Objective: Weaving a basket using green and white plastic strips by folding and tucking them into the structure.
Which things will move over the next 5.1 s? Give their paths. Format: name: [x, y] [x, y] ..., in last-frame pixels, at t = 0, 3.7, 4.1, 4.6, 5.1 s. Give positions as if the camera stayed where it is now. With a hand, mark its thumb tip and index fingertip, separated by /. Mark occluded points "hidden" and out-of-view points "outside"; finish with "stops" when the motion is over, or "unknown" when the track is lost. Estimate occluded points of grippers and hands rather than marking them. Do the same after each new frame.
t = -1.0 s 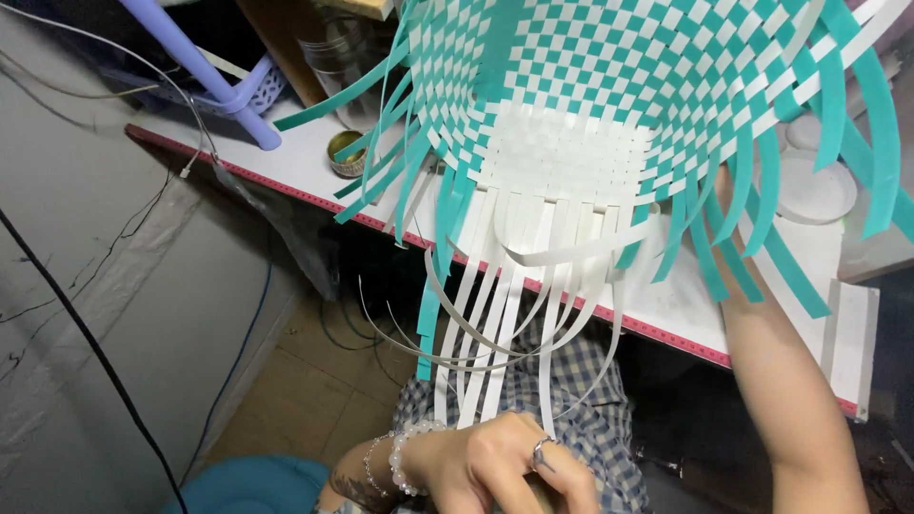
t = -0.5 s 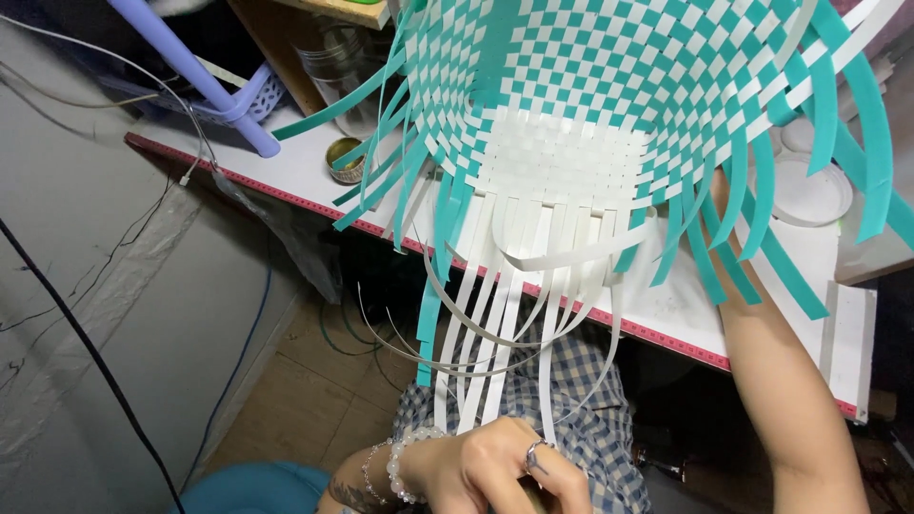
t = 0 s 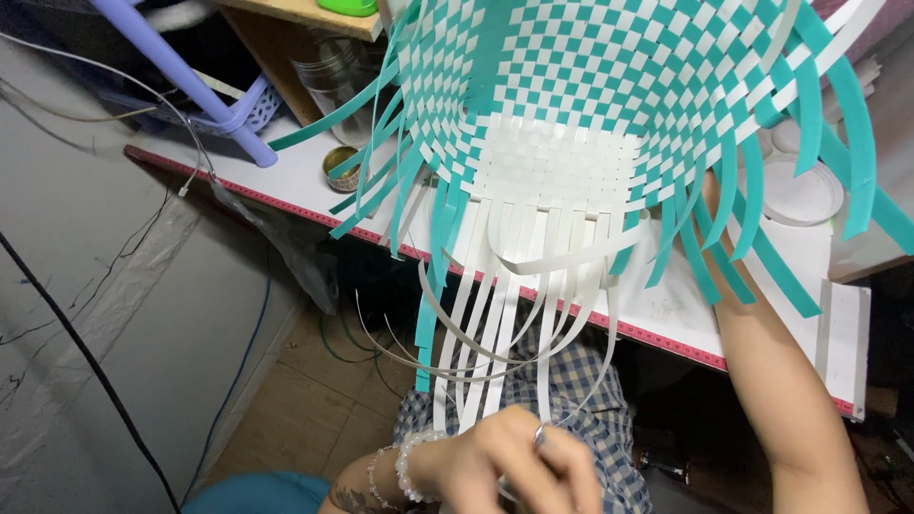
left hand: outside [411, 384]/[419, 368] [691, 442]/[697, 459] [772, 422]/[760, 458] [781, 428]/[778, 455]
right hand: [682, 165]/[693, 139] [671, 447]/[674, 416] [616, 407]/[623, 372] [608, 403]/[620, 365] [606, 401]/[619, 361]

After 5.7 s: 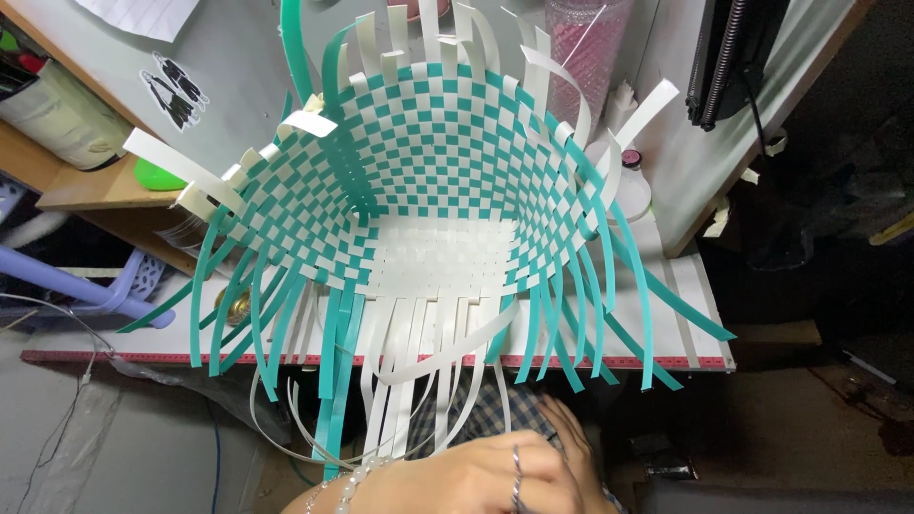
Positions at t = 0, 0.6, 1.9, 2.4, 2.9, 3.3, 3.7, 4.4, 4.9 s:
left hand: outside outside outside outside outside outside outside [517, 511]/[563, 510] [530, 501]/[555, 494]

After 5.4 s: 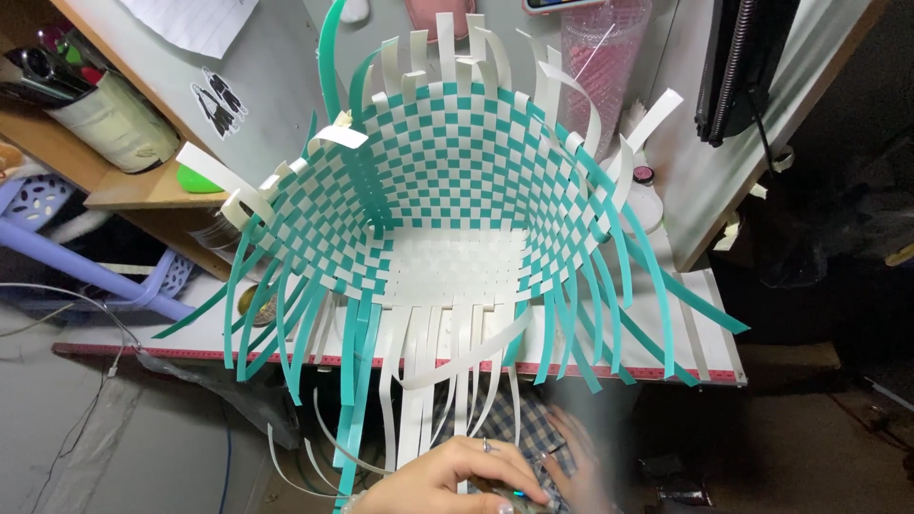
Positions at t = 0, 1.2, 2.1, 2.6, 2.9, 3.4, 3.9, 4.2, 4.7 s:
left hand: [514, 503]/[546, 500] outside outside outside outside outside unknown

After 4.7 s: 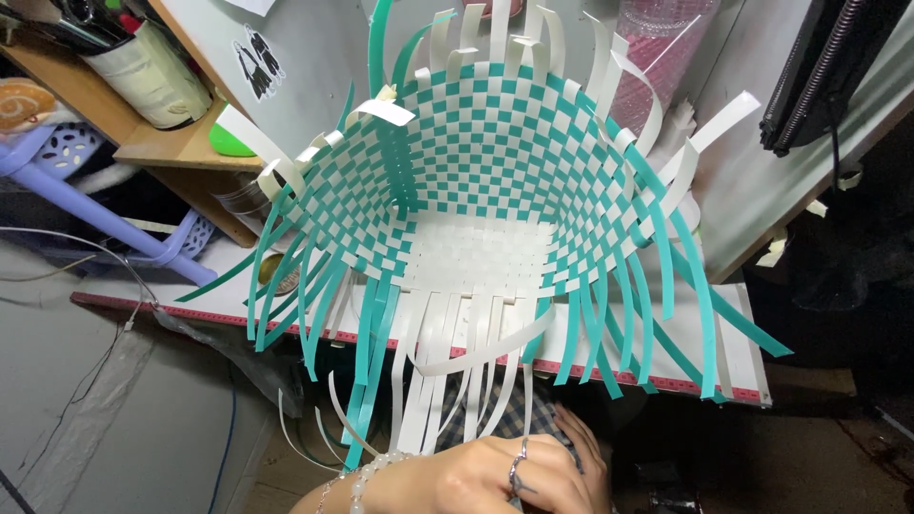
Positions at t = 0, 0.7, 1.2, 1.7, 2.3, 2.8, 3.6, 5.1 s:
small metallic vape device: hidden hidden [179, 126] [200, 122] [199, 129] [204, 138] stops
left hand: outside [248, 345]/[290, 318] [184, 136]/[172, 116] [201, 131]/[196, 113] [198, 141]/[181, 109] [153, 376]/[153, 366] [189, 381]/[186, 373] [194, 375]/[195, 368]

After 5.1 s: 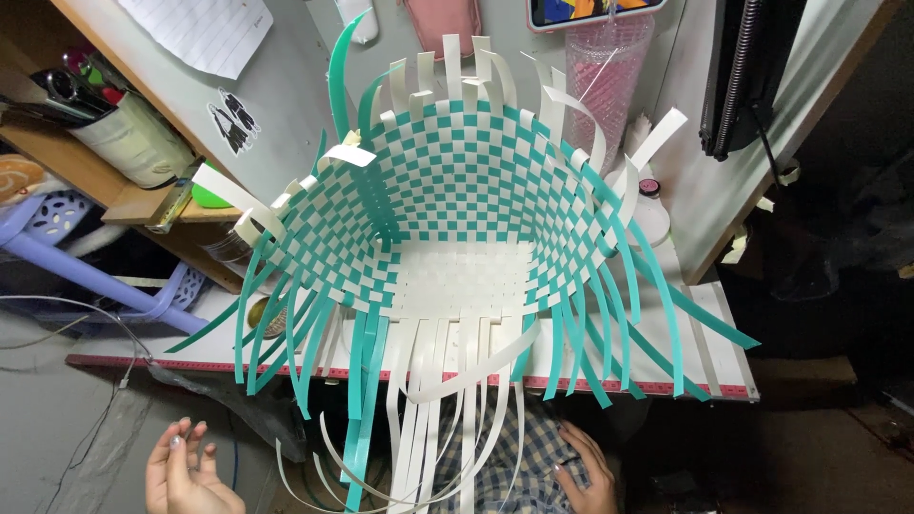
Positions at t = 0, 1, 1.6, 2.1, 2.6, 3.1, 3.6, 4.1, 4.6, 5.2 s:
left hand: [179, 436]/[179, 428] [175, 438]/[174, 429] [176, 436]/[175, 428] [184, 435]/[185, 425] [183, 439]/[184, 427] [181, 438]/[181, 427] [191, 431]/[191, 421] [233, 410]/[237, 397] stops

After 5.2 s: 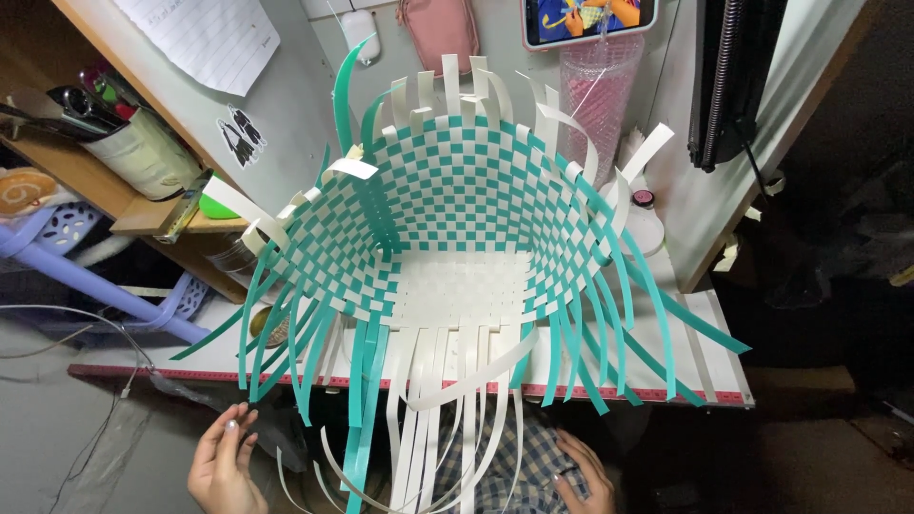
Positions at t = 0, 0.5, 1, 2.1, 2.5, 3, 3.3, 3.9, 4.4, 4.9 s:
left hand: [231, 419]/[236, 408] [233, 420]/[236, 409] [234, 419]/[237, 408] [236, 420]/[239, 409] [243, 419]/[246, 408] [252, 420]/[256, 408] [264, 420]/[268, 407] [270, 419]/[275, 407] [277, 419]/[283, 406] [293, 424]/[298, 414]

